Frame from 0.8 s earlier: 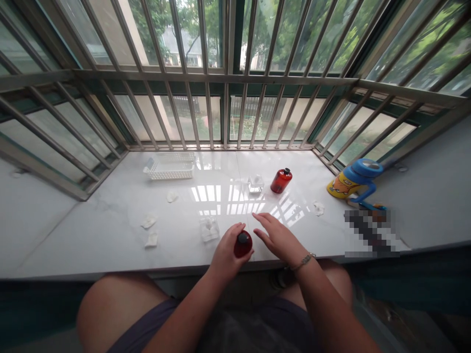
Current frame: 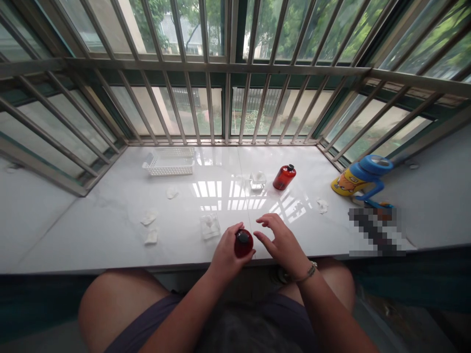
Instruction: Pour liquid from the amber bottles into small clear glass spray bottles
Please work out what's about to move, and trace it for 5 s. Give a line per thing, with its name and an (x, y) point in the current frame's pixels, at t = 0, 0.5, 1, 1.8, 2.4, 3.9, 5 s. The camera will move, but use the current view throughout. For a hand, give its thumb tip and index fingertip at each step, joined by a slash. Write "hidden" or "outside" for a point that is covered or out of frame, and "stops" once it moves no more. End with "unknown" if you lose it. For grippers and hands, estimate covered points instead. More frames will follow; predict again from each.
amber bottle: (243, 243) (244, 241) (243, 243) (243, 244) (249, 229) (249, 226) (249, 212)
black bottle cap: (242, 237) (242, 237) (276, 222) (291, 218) stops
square clear glass bottle: (210, 228) (210, 228) (210, 228) (210, 228) (210, 228) (221, 233) (233, 246)
white spray pump top: (210, 224) (210, 224) (210, 224) (210, 224) (210, 224) (220, 229) (238, 240)
left hand: (251, 251)/(242, 225) (249, 250)/(241, 225) (251, 251)/(243, 227) (251, 252)/(242, 227) (259, 238)/(247, 214) (226, 232)/(225, 223) (235, 253)/(234, 234)
right hand: (256, 233)/(257, 224) (240, 242)/(242, 233) (274, 224)/(273, 218) (290, 222)/(291, 220) (296, 226)/(298, 220) (245, 238)/(258, 214) (229, 245)/(233, 239)

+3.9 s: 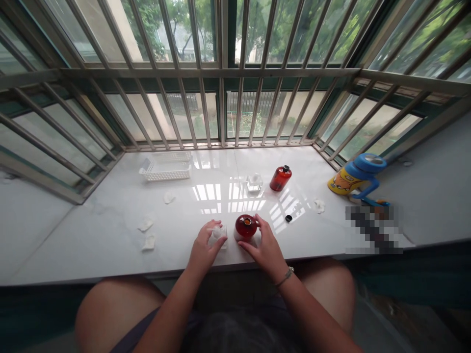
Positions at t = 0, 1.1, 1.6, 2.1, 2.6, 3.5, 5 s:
amber bottle: (246, 228) (245, 215) stops
square clear glass bottle: (218, 236) (230, 250) stops
white spray pump top: (217, 232) (235, 244) (237, 240) (238, 242) (238, 243) (234, 242) (326, 216)
left hand: (223, 236)/(221, 227) (233, 257)/(231, 237) (238, 258)/(235, 237) (241, 259)/(232, 238) (242, 259)/(233, 237) (236, 257)/(230, 235) (241, 260)/(232, 235)
right hand: (242, 241)/(255, 216) (226, 249)/(230, 242) (242, 246)/(241, 235) (250, 248)/(246, 238) (248, 251)/(244, 239) (232, 249)/(232, 239) (323, 213)/(333, 213)

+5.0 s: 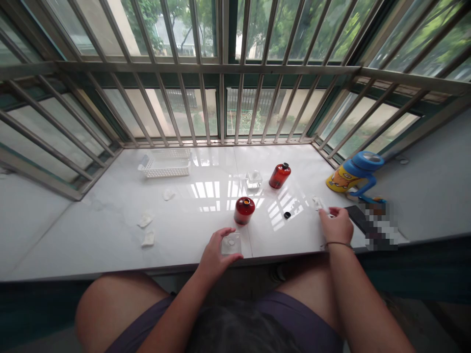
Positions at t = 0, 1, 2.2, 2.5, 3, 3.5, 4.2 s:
amber bottle: (244, 211) (244, 211) (245, 211) (245, 209) (254, 228) (254, 227) (257, 239)
square clear glass bottle: (231, 245) (232, 244) (223, 237) (223, 237) (224, 240) (224, 240) (221, 244)
left hand: (240, 255)/(231, 231) (234, 256)/(229, 230) (227, 245)/(219, 227) (227, 245)/(219, 227) (226, 249)/(221, 228) (227, 249)/(218, 226) (226, 255)/(218, 228)
right hand: (321, 210)/(330, 210) (285, 230)/(284, 225) (237, 223)/(254, 201) (235, 215)/(248, 201) (248, 238)/(256, 217) (243, 235)/(258, 219) (261, 248)/(258, 223)

